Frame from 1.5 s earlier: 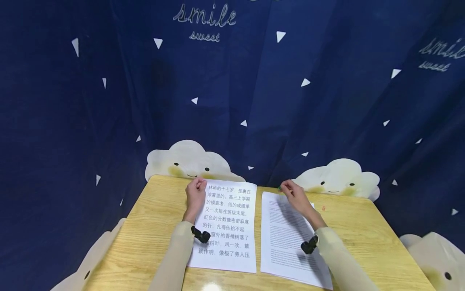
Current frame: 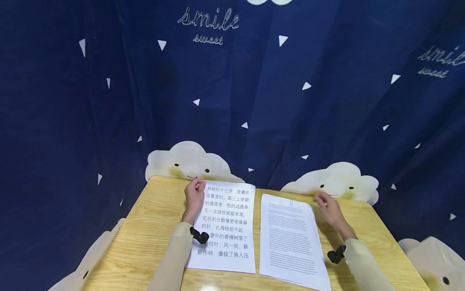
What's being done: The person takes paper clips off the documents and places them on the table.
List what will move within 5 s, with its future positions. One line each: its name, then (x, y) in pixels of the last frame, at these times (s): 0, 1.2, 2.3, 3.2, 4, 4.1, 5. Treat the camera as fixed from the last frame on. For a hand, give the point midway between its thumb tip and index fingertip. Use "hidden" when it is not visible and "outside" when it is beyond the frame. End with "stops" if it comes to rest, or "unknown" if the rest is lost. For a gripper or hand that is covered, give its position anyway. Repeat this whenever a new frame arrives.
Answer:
green paper clip: (315, 200) (327, 211) stops
left hand: (208, 182) (207, 183) (207, 183) (208, 185) (207, 186) (207, 187) (231, 183)
right hand: (318, 197) (330, 207) stops

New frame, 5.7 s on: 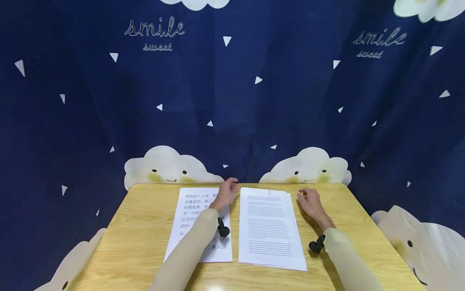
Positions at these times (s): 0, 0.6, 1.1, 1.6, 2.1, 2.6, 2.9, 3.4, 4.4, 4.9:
yellow paper clip: (259, 192) (259, 192) (259, 192) (259, 192) (258, 182) stops
stack of papers with small print: (270, 226) (270, 226) (268, 224) (268, 222) stops
left hand: (239, 184) (248, 189) (249, 187) (247, 183) (247, 180) (245, 179) (244, 178) (245, 178) (245, 182) (244, 183)
right hand: (301, 192) (283, 186) (268, 183) (261, 183) (259, 179) stops

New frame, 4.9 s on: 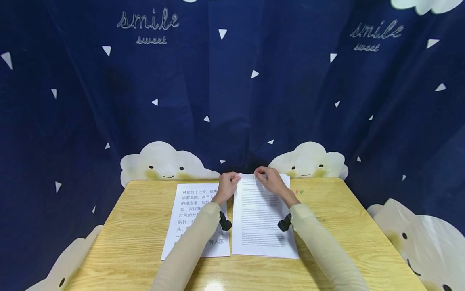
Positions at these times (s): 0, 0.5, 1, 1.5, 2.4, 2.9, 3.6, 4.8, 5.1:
yellow paper clip: (255, 176) (255, 176) (256, 173) (263, 168) (299, 180) (304, 188) (307, 192) stops
right hand: (257, 173) (257, 174) (258, 171) (265, 166) (300, 179) (306, 185) (308, 189) stops

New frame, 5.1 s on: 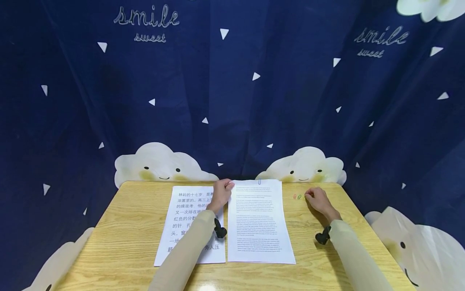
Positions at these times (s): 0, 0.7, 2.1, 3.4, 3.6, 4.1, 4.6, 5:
blue paper clip: (259, 182) (259, 182) (264, 184) (263, 183) (263, 182) (268, 176) (284, 179) (295, 185)
right hand: (307, 194) (301, 186) (266, 181) (267, 179) (266, 178) (271, 175) (286, 177) (297, 184)

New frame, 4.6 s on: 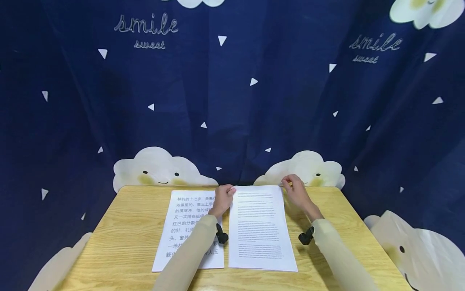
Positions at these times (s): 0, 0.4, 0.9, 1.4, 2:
blue paper clip: (282, 183) (294, 189) (303, 199) (306, 205) (306, 205)
right hand: (285, 181) (295, 187) (306, 196) (310, 201) (310, 201)

